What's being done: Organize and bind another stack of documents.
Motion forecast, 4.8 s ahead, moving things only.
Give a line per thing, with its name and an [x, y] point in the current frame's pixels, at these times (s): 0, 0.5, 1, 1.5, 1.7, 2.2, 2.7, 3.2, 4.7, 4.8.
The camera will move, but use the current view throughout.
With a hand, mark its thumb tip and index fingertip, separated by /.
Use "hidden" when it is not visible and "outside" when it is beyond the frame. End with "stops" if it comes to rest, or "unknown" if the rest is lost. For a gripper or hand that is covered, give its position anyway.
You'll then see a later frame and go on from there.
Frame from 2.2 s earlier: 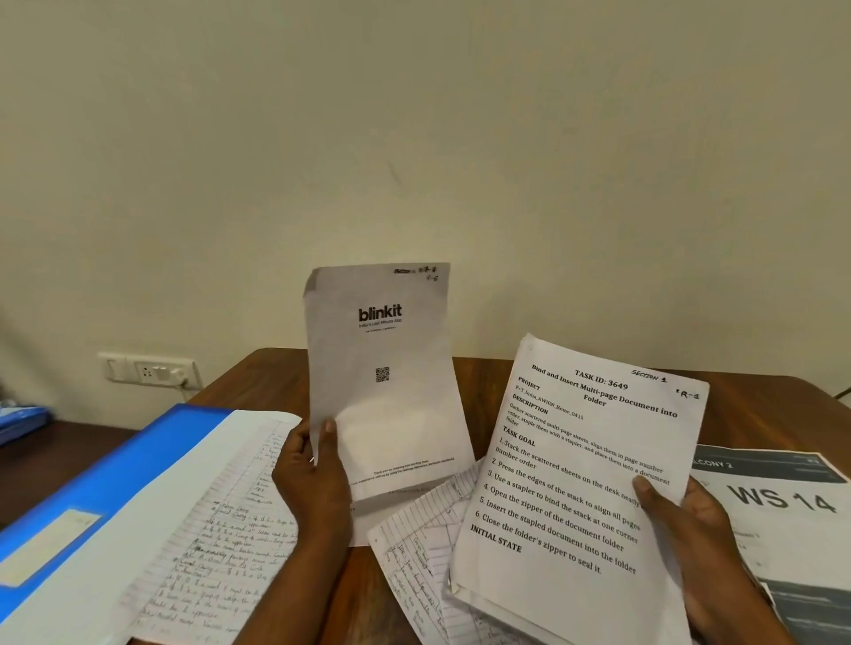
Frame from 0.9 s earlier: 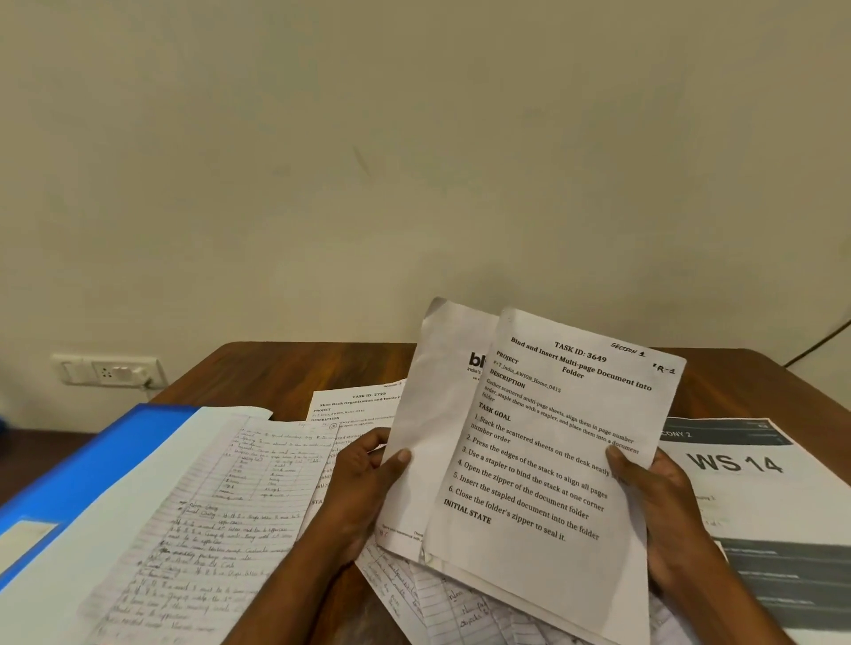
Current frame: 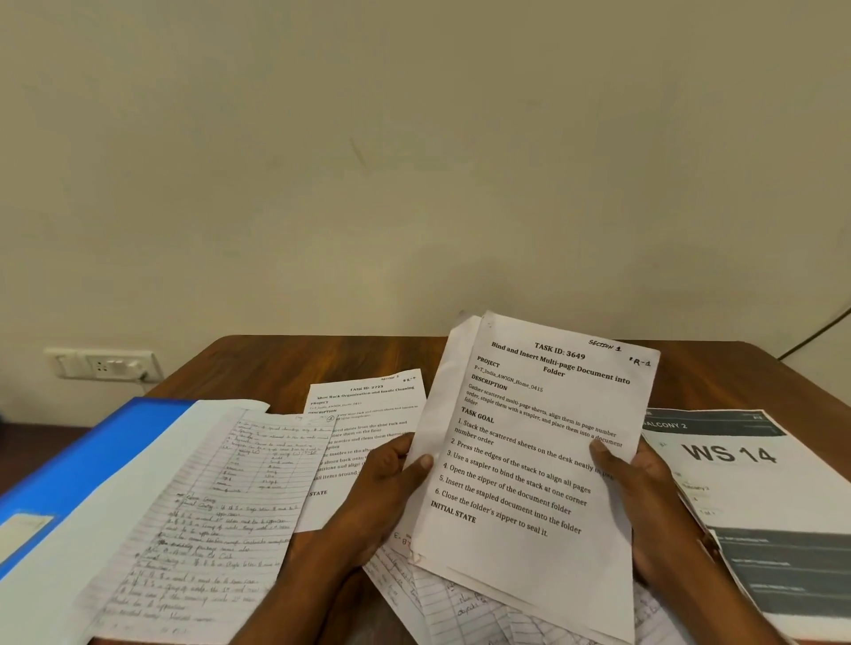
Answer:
printed paper stack headed Task ID 3649: [539, 465] [526, 478] [522, 464] [526, 451] [514, 413] [508, 408] [551, 410] [556, 416] stops
printed sheet headed Task ID 2723: [359, 436] [359, 436] [359, 436] [359, 436] [359, 436] [359, 436] [351, 435] [376, 444] [354, 366] [350, 362]
left hand: [429, 457]/[441, 443] [451, 477]/[459, 462] [459, 469]/[455, 449] [477, 484]/[476, 466] [460, 459]/[461, 444] [461, 467]/[455, 449] [409, 437]/[377, 417] [429, 465]/[402, 433] [316, 406]/[313, 399] [312, 406]/[310, 400]
right hand: [590, 450]/[590, 414] [579, 450]/[583, 421] [569, 442]/[583, 421] [582, 441]/[596, 418] [580, 443]/[590, 420] [561, 455]/[570, 418] [602, 440]/[608, 412] [602, 442]/[608, 413] stops

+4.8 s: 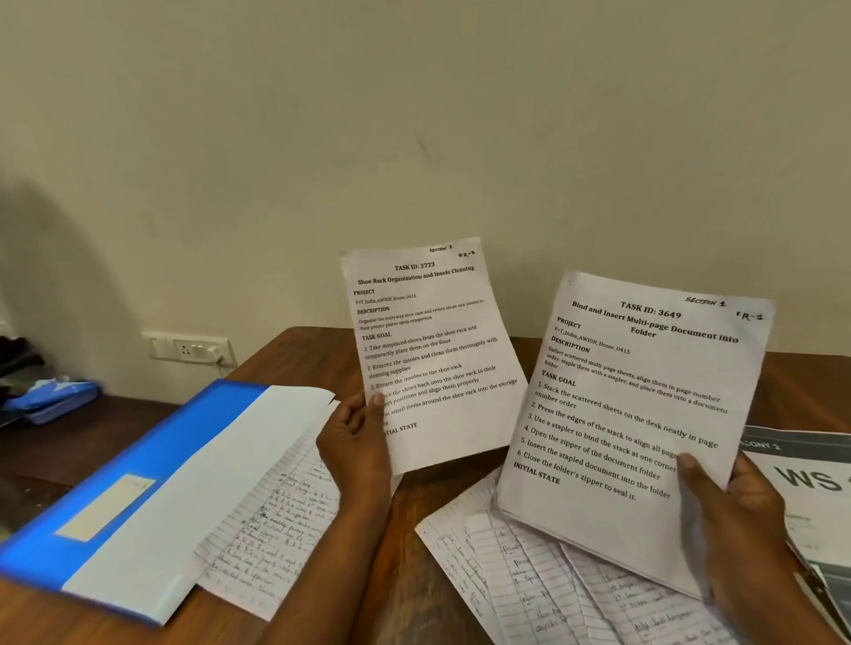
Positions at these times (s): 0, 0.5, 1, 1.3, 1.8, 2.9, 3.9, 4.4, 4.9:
printed paper stack headed Task ID 3649: [634, 426] [684, 411] [673, 417] [666, 418] [597, 435] [586, 394] [546, 449] [515, 416] [518, 494]
printed sheet headed Task ID 2723: [431, 355] [485, 379] [504, 392] [499, 390] [491, 409] hidden hidden hidden hidden
left hand: [380, 397]/[377, 391] [422, 415]/[420, 410] [441, 423]/[439, 418] [441, 423]/[439, 419] [486, 439]/[486, 434] [512, 443]/[504, 426] [512, 505]/[499, 479] [480, 472]/[476, 452] [465, 520]/[464, 485]
right hand: [683, 462]/[687, 427] [713, 456]/[713, 425] [709, 460]/[711, 431] [709, 459]/[710, 433] [659, 464]/[669, 429] [653, 437]/[672, 409] [596, 483]/[602, 468] [622, 436]/[607, 439] [610, 427]/[620, 421]

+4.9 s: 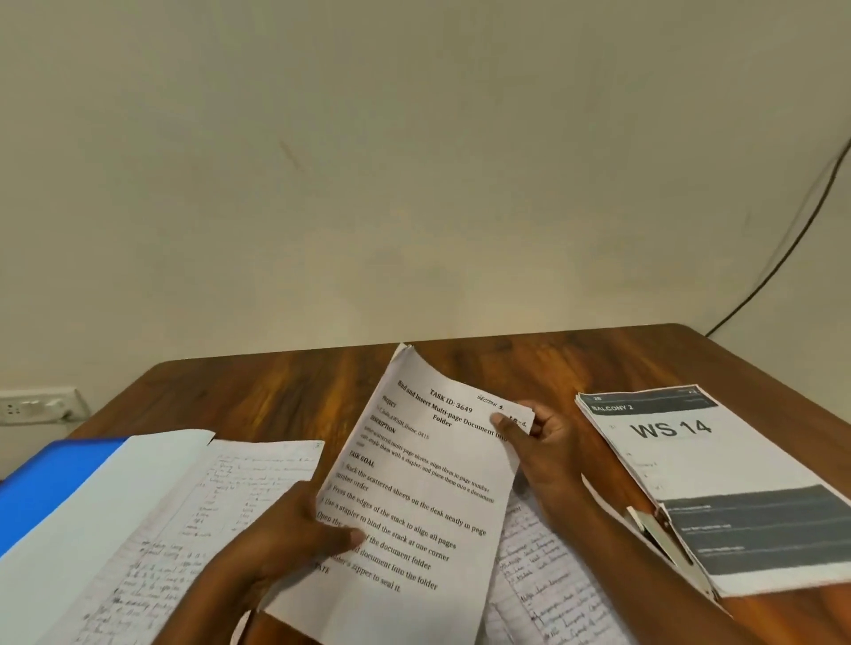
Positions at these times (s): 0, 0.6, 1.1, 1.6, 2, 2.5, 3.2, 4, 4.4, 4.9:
printed paper stack headed Task ID 3649: [415, 503] [398, 550] [393, 554] [395, 545] [395, 546] [397, 548] [406, 545] [432, 536] [445, 531] [447, 520]
left hand: [362, 544]/[360, 506] [456, 449]/[461, 461] [448, 456]/[455, 465] [458, 459]/[458, 471] [459, 463]/[459, 474] [461, 468]/[461, 477] [477, 485]/[473, 438] [427, 458]/[405, 424] [405, 477]/[360, 433] [416, 477]/[370, 431]
right hand: [493, 418]/[502, 410] [453, 464]/[453, 436] [455, 460]/[461, 430] [483, 448]/[476, 413] [470, 440]/[469, 429] [488, 426]/[484, 436] [502, 419]/[497, 405] [509, 426]/[512, 406] [516, 421]/[523, 404] [522, 411]/[531, 402]

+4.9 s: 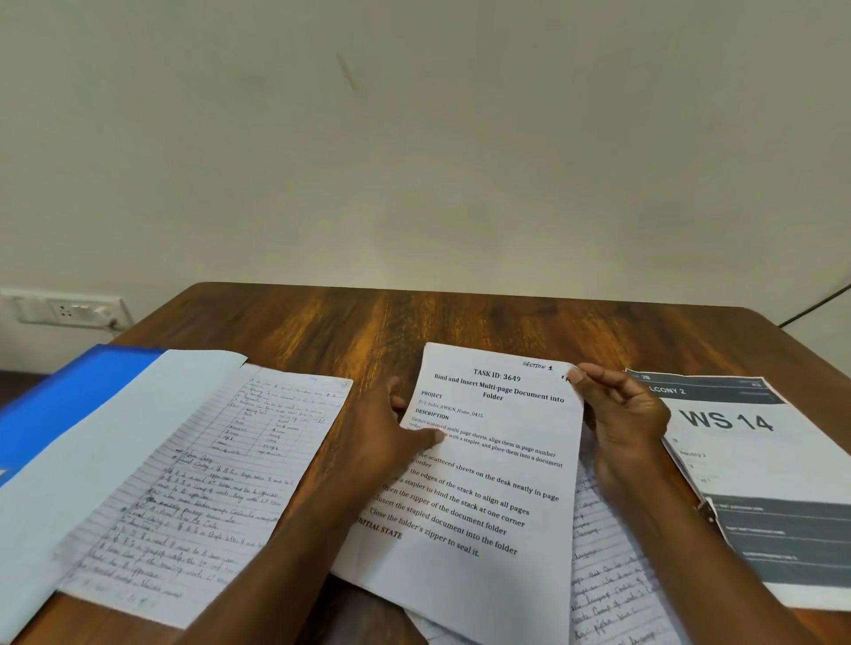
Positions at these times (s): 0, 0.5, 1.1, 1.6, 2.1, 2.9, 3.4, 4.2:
printed paper stack headed Task ID 3649: [472, 476] [490, 482] [493, 479] [467, 460] [403, 382] [428, 415] [407, 414] [405, 416]
left hand: [445, 429]/[402, 376] [438, 425]/[441, 400] [450, 423]/[449, 400] [432, 416]/[432, 404] [363, 374]/[353, 367] [415, 414]/[379, 338] [492, 421]/[486, 424] [499, 438]/[481, 436]
right hand: [569, 378]/[580, 370] [586, 370]/[590, 357] [591, 371]/[601, 364] [592, 369]/[597, 361] [524, 409]/[519, 394] [504, 419]/[508, 390] [483, 443]/[491, 403] [484, 471]/[490, 410]

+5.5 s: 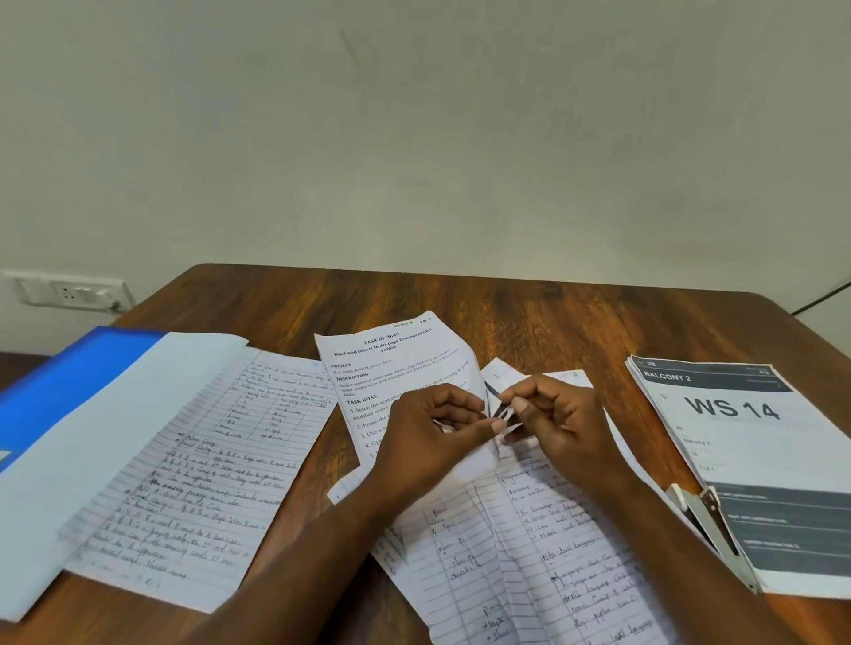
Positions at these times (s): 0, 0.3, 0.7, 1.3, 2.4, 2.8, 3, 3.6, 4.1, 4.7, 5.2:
left hand: [503, 423]/[484, 408] [503, 424]/[480, 407] [502, 423]/[483, 406] [494, 424]/[489, 410] [478, 407]/[484, 420] [479, 406]/[486, 420] [480, 408]/[488, 418] [482, 407]/[489, 417] [481, 409]/[490, 420] [482, 408]/[492, 415] [487, 422]/[496, 410]
right hand: [516, 401]/[505, 397] [510, 404]/[497, 389] [515, 399]/[498, 378] [498, 411]/[500, 391] [489, 422]/[496, 407] [488, 427]/[496, 409] [494, 415]/[500, 403] [496, 409]/[492, 401] [496, 418]/[498, 399] [488, 418]/[500, 402] [522, 405]/[513, 383]

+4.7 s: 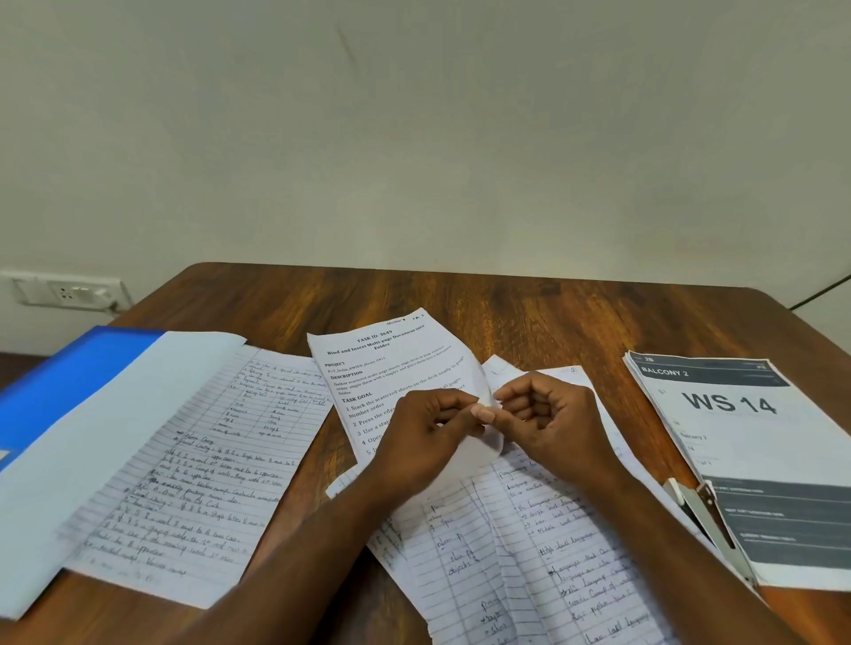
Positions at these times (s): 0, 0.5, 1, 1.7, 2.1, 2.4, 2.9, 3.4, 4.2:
printed paper stack headed Task ID 3649: [406, 398] [414, 395] [437, 379] [468, 367] stops
left hand: [480, 404]/[489, 411] [484, 418]/[494, 406] [440, 382]/[430, 364] [440, 428]/[427, 395] [419, 431]/[427, 391] [429, 441]/[437, 412] [434, 425]/[443, 418] [440, 422]/[444, 420] [432, 451]/[438, 443]
right hand: [485, 414]/[498, 398] [519, 401]/[511, 379] [532, 396]/[528, 371] [550, 399]/[552, 374] [453, 457]/[452, 420] [453, 453]/[455, 420] [450, 455]/[455, 428] [453, 443]/[456, 429] [456, 439]/[461, 431]

